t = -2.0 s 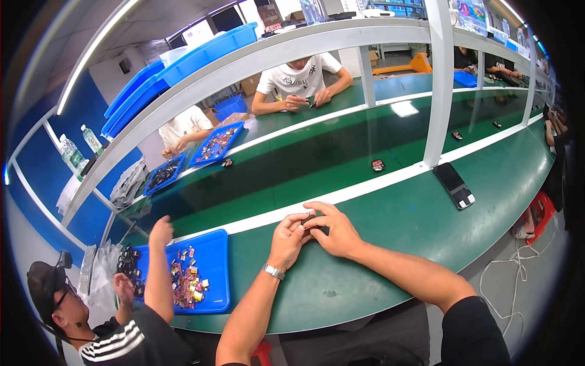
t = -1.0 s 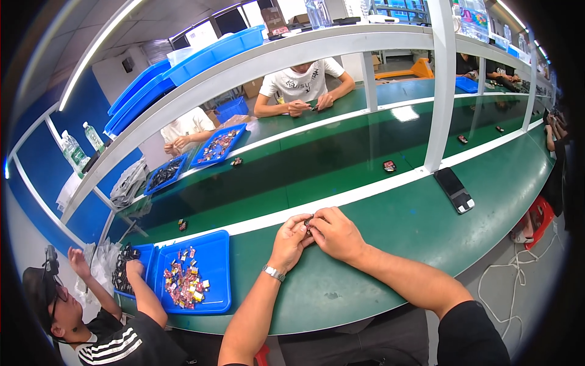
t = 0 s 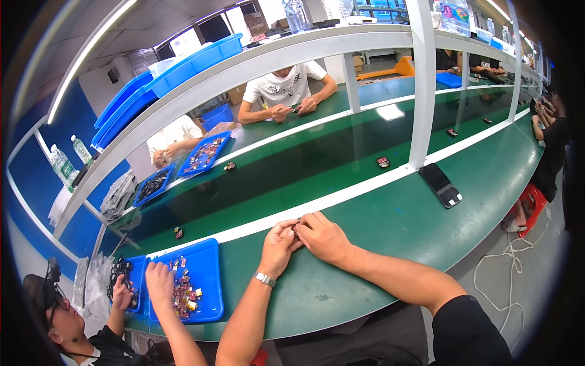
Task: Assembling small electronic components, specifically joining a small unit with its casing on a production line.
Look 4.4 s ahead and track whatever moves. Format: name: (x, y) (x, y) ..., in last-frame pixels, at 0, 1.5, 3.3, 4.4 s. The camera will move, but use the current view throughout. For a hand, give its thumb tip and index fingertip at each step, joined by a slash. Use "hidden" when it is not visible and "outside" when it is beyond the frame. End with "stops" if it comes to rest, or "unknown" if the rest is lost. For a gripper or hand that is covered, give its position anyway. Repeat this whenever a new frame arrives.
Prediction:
small electronic unit in black casing: (296, 231) (298, 236) (330, 185) (350, 171)
small electronic unit in black casing: (178, 232) (178, 232) (178, 232) (197, 221)
left hand: (293, 230)/(296, 222) (297, 231)/(297, 223) (297, 233)/(300, 230) (321, 240)/(323, 238)
right hand: (303, 233)/(303, 229) (303, 230)/(301, 225) (333, 183)/(335, 175) (217, 221)/(222, 204)

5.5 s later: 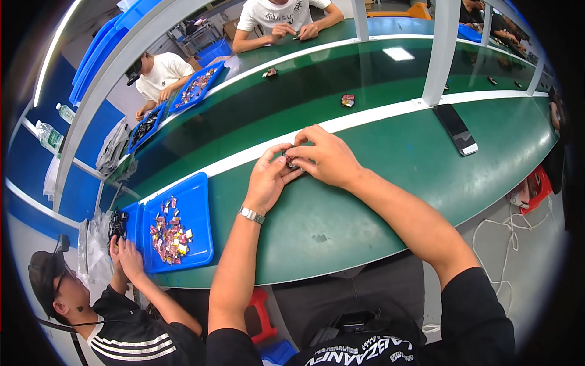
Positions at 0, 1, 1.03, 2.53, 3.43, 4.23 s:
left hand: (284, 156)/(291, 146) (295, 167)/(295, 146) (294, 167)/(295, 146) (284, 161)/(288, 149) stops

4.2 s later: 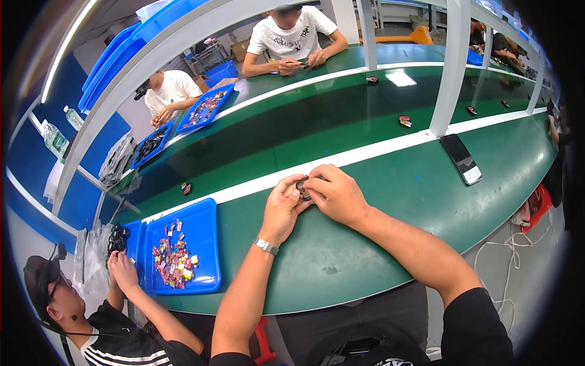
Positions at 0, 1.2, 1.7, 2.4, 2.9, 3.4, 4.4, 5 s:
small electronic unit in black casing: (303, 189) (306, 193) (306, 193) (298, 189) (292, 190) (289, 189) (357, 130) (357, 130)
small electronic unit in black casing: (186, 188) (186, 188) (186, 188) (186, 188) (186, 188) (186, 188) (186, 188) (163, 193)
left hand: (299, 189)/(301, 177) (300, 187)/(302, 179) (300, 188)/(302, 182) (304, 193)/(303, 179) (298, 196)/(299, 181) (293, 193)/(293, 177) (318, 201)/(310, 207) (322, 201)/(316, 197)
right hand: (312, 192)/(310, 187) (311, 191)/(307, 183) (310, 192)/(306, 181) (308, 191)/(308, 187) (310, 198)/(311, 194) (303, 197)/(303, 187) (270, 153)/(271, 131) (240, 163)/(243, 143)

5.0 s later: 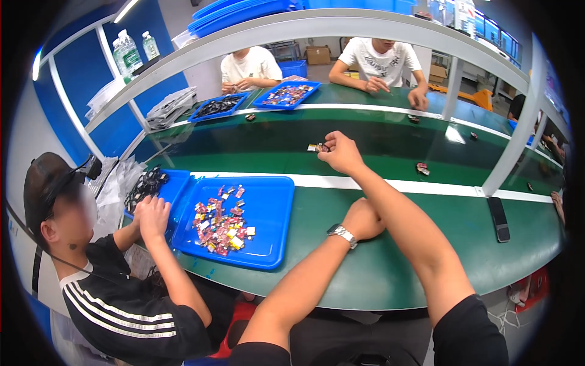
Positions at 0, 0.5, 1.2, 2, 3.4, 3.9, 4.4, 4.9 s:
small electronic unit in black casing: (320, 147) (413, 200) (403, 203) stops
left hand: (389, 217)/(383, 213) (369, 189)/(371, 198) (376, 200)/(379, 192) (379, 207)/(382, 194) (375, 204)/(379, 195) stops
right hand: (324, 157)/(331, 141) (396, 208)/(399, 177) (389, 209)/(387, 201) (388, 212)/(388, 207) (381, 211)/(380, 207) (380, 211)/(377, 205) (381, 209)/(380, 202) (381, 208)/(380, 201)

